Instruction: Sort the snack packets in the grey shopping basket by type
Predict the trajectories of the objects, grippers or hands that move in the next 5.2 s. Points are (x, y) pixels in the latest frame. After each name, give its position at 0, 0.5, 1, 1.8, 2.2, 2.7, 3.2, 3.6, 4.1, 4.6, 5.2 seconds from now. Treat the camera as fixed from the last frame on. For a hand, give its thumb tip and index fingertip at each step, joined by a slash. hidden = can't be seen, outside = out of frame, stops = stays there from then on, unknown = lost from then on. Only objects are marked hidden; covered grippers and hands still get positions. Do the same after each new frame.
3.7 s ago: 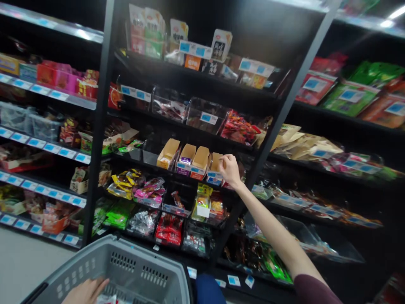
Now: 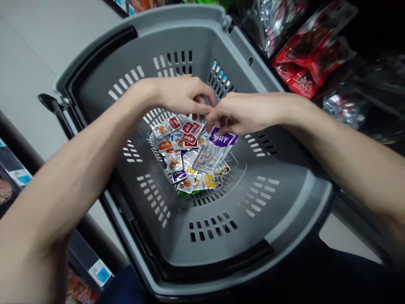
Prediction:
purple and white snack packet: (213, 151) (199, 109) (192, 75) (191, 68) (188, 65) (193, 66) (199, 72) (198, 79) (193, 76) (197, 85) (200, 87)
purple and white snack packet: (217, 149) (223, 117) (227, 45) (237, 41) (239, 50) (240, 55) (250, 55) (249, 60) (242, 65) (246, 78) (249, 84)
left hand: (200, 94)/(202, 95) (212, 84)/(207, 74) (220, 69)/(208, 40) outside/(199, 32) outside/(194, 26) outside/(202, 32) (231, 33)/(218, 41) (234, 63)/(217, 38) (219, 68)/(206, 37) (220, 80)/(208, 55) (229, 80)/(215, 57)
right hand: (218, 135)/(214, 135) (209, 99)/(213, 83) (215, 58)/(219, 37) (225, 51)/(224, 48) (227, 64)/(228, 53) (227, 69)/(228, 49) (227, 68)/(233, 43) (226, 73)/(225, 51) (223, 74)/(224, 53) (228, 62)/(237, 61) (226, 72)/(244, 56)

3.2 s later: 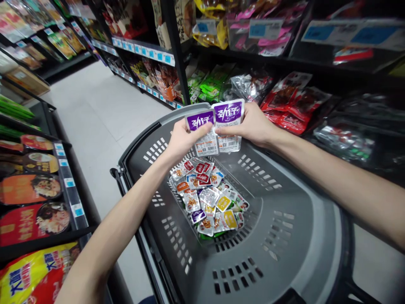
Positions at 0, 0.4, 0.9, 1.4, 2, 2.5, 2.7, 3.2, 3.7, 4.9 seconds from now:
purple and white snack packet: (202, 133) (202, 136) (199, 134) (202, 138) (205, 140) stops
purple and white snack packet: (228, 126) (227, 130) (225, 132) (228, 138) (232, 140) stops
left hand: (212, 123)/(209, 121) (218, 133)/(209, 119) (212, 133)/(203, 119) (215, 139)/(205, 126) (219, 138)/(210, 127) (219, 143)/(210, 128) (221, 143)/(211, 128) (221, 146)/(215, 127) (220, 146)/(216, 130) (220, 144)/(214, 131)
right hand: (215, 134)/(218, 121) (214, 138)/(214, 125) (212, 139)/(213, 126) (214, 134)/(222, 129) (215, 137)/(226, 125) (217, 135)/(224, 124) (218, 136)/(226, 124) (218, 131)/(225, 120) (219, 133)/(226, 121) (218, 133)/(228, 124)

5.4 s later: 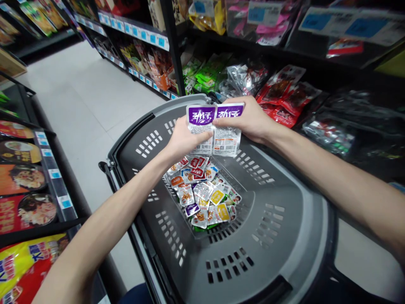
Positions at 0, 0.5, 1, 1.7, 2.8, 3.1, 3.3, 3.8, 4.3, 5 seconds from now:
purple and white snack packet: (201, 129) (199, 129) (187, 131) (196, 127) (198, 129) (199, 129) (199, 126) stops
purple and white snack packet: (228, 129) (227, 128) (211, 132) (220, 132) (220, 134) (223, 133) (225, 132) stops
left hand: (213, 134)/(207, 122) (212, 135)/(207, 124) (199, 135)/(193, 124) (208, 131)/(204, 121) (209, 133)/(205, 125) (211, 134)/(207, 123) (210, 130)/(205, 119) (196, 107)/(204, 115) (195, 105)/(204, 111) (200, 113)/(204, 117)
right hand: (211, 125)/(220, 115) (211, 130)/(221, 115) (199, 124)/(204, 114) (209, 124)/(216, 115) (211, 125)/(218, 121) (212, 123)/(220, 118) (213, 120)/(222, 115) stops

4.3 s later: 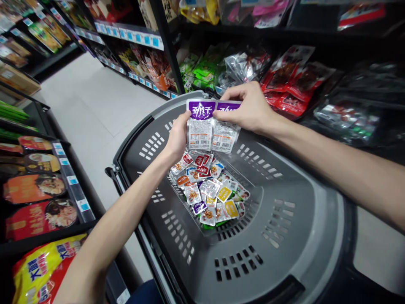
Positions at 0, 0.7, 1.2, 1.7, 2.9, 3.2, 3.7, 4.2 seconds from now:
left hand: (190, 104)/(201, 109) (196, 111)/(202, 115) (196, 111)/(202, 114) (196, 111)/(203, 113) (214, 132)/(203, 114) (200, 119)/(201, 112) (200, 114)/(199, 108) (206, 122)/(205, 112)
right hand: (212, 118)/(222, 112) (212, 117)/(221, 112) (211, 117)/(221, 113) (210, 117)/(221, 112) (209, 118)/(219, 113) (209, 128)/(214, 116) (210, 125)/(213, 113) (231, 120)/(227, 110)

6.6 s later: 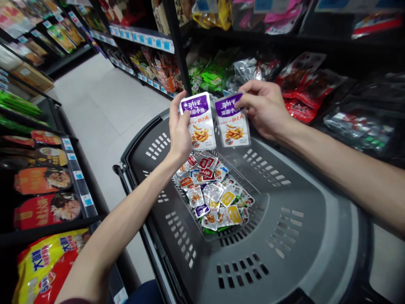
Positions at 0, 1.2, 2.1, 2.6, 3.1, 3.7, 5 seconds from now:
purple and white snack packet: hidden (213, 128) (204, 128) (204, 124) (190, 108) (182, 94) hidden
purple and white snack packet: (233, 121) (218, 127) (221, 126) (226, 118) (201, 106) (189, 84) hidden
right hand: (230, 102)/(239, 98) (220, 111)/(227, 103) (222, 108)/(231, 100) (227, 97)/(234, 93) (193, 81)/(197, 84) (181, 91)/(189, 86) unknown

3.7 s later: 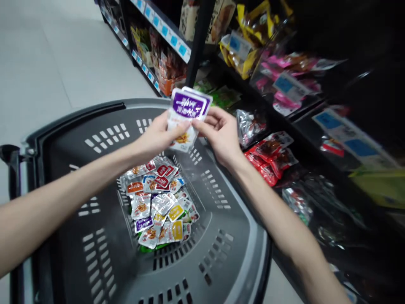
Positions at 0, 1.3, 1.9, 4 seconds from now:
grey plastic shopping basket: (149, 211) (149, 211) (149, 211) (163, 211)
left hand: (192, 123)/(187, 118) (178, 149)/(182, 153) (181, 153)/(177, 155) unknown

